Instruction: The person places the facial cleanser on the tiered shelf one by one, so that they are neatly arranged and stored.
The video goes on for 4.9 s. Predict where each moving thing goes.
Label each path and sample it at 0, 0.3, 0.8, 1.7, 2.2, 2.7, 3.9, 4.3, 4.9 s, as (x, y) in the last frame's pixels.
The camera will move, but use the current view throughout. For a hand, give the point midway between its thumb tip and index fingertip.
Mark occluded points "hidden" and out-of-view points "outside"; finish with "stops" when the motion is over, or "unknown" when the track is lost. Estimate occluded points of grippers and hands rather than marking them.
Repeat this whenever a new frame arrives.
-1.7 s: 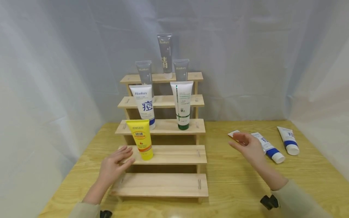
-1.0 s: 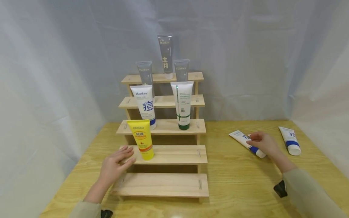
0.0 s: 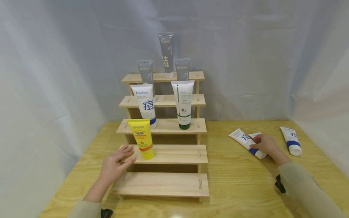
white and blue cleanser tube: (248, 143) (248, 143) (247, 143) (240, 138) (234, 138) (216, 135) (185, 136) stops
right hand: (244, 143) (244, 144) (243, 147) (235, 143) (227, 141) (208, 140) (180, 141) stops

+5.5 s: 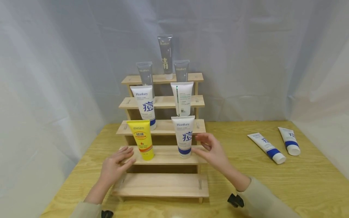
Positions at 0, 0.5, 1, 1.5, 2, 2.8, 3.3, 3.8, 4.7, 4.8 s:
white and blue cleanser tube: (267, 148) (267, 148) (267, 148) (267, 148) (267, 148) (266, 147) (265, 147) (264, 147) (250, 145) (248, 146)
right hand: (190, 142) (211, 139) (231, 137) (251, 134) (262, 141) (265, 148) (261, 151) (260, 151) (248, 152) (245, 153)

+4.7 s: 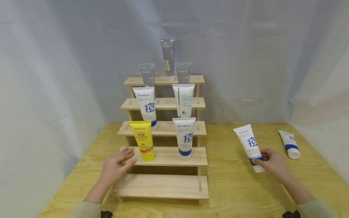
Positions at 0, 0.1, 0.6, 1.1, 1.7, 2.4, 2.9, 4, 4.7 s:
white and blue cleanser tube: (250, 147) (248, 148) (237, 153) (221, 161) (194, 166) (161, 169) (147, 173) (142, 172) (141, 172)
right hand: (248, 155) (245, 155) (229, 159) (212, 166) (188, 173) (158, 175) (144, 177) (142, 176) (153, 174)

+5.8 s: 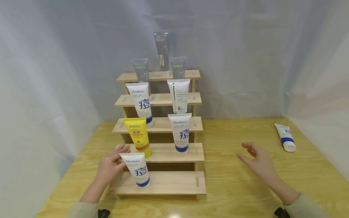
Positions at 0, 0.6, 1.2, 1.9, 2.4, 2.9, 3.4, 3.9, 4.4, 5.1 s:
white and blue cleanser tube: (285, 137) (285, 137) (285, 137) (286, 137) (283, 136) (282, 136) (272, 136) (254, 133) (240, 140) (211, 159)
right hand: (233, 148) (269, 137) (286, 136) (284, 141) (277, 142) (276, 143) (267, 142) (250, 142) (230, 152) (202, 167)

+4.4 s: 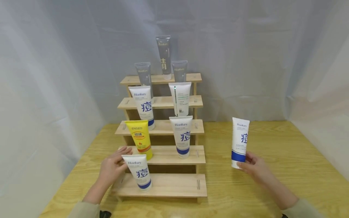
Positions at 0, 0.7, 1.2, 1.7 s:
white and blue cleanser tube: (239, 142) (212, 161) (187, 170) hidden
right hand: (231, 155) (203, 170) (184, 179) unknown

